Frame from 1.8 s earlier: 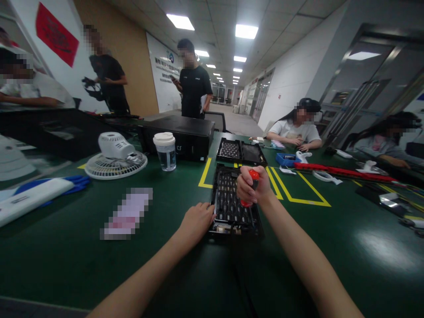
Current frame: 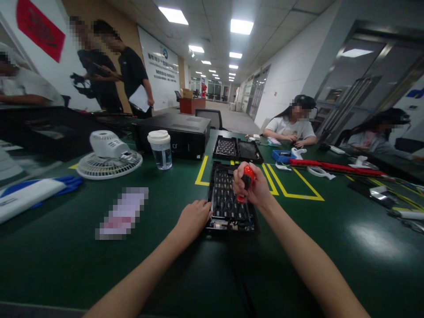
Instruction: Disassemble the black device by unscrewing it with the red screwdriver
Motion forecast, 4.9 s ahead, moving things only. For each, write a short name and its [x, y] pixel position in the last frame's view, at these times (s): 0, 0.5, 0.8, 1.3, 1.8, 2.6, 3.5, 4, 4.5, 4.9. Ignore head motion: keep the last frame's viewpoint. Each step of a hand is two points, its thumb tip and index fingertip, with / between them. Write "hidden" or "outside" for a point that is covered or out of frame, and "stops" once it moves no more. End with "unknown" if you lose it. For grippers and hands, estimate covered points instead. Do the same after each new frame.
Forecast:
right hand: [249, 163]/[243, 175] [251, 164]/[244, 175] [251, 164]/[243, 174] [254, 165]/[244, 174] [254, 167]/[244, 173] [259, 167]/[248, 174] [253, 167]/[244, 173] [264, 166]/[254, 169] [258, 169]/[256, 173] [248, 171]/[242, 173]

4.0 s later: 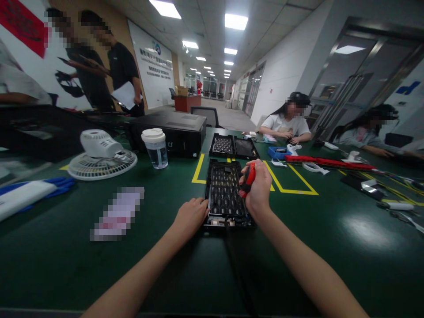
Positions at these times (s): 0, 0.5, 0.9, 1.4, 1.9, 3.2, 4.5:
red and black screwdriver: [246, 184] [247, 185] [240, 184] [238, 185] [238, 187] [241, 187] [243, 185]
right hand: [259, 162]/[249, 165] [253, 165]/[251, 169] [243, 167]/[238, 169] [242, 168]/[238, 177] [242, 171]/[241, 181] [243, 169]/[243, 177] [242, 163]/[243, 170]

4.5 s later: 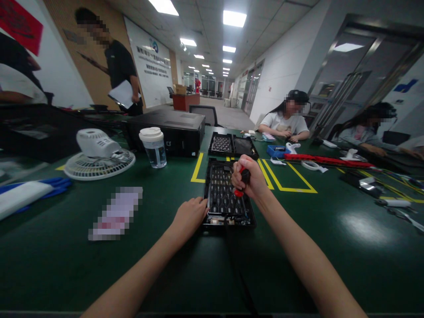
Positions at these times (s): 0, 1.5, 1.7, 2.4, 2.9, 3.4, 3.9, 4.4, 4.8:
right hand: [240, 161]/[241, 169] [242, 159]/[241, 170] [241, 159]/[240, 171] [238, 160]/[236, 169] [258, 159]/[246, 165] [249, 159]/[243, 165] [236, 152]/[233, 166] [232, 156]/[235, 174] [238, 162]/[240, 177]

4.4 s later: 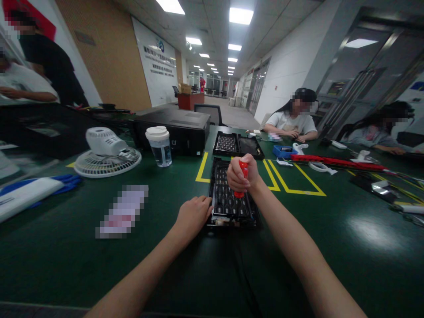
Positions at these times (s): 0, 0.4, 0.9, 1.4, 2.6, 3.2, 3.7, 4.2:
red and black screwdriver: [241, 183] [242, 185] [245, 186] [246, 186] [248, 185] [250, 186] [249, 187] [246, 186]
right hand: [240, 157]/[242, 175] [246, 163]/[249, 178] [248, 164]/[247, 180] [248, 163]/[246, 178] [254, 160]/[247, 172] stops

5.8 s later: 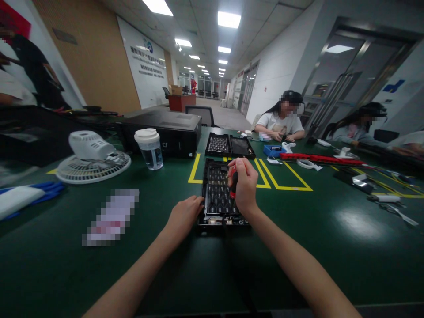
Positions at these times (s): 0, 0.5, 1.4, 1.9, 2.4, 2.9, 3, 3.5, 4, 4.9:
right hand: [240, 160]/[232, 168] [249, 159]/[237, 167] [251, 162]/[239, 170] [232, 154]/[228, 171] [239, 163]/[239, 176] [240, 164]/[236, 176] [240, 164]/[236, 175] [240, 162]/[235, 171] [237, 164]/[230, 173] [241, 162]/[235, 170]

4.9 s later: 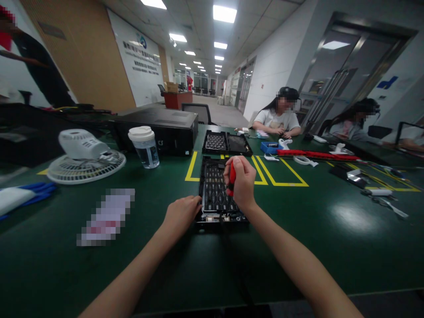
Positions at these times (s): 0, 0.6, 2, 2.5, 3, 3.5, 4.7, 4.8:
right hand: [237, 158]/[230, 167] [240, 157]/[233, 162] [242, 159]/[231, 166] [239, 154]/[234, 163] [229, 158]/[229, 170] [226, 158]/[227, 173] [231, 157]/[227, 170] [232, 158]/[227, 169]

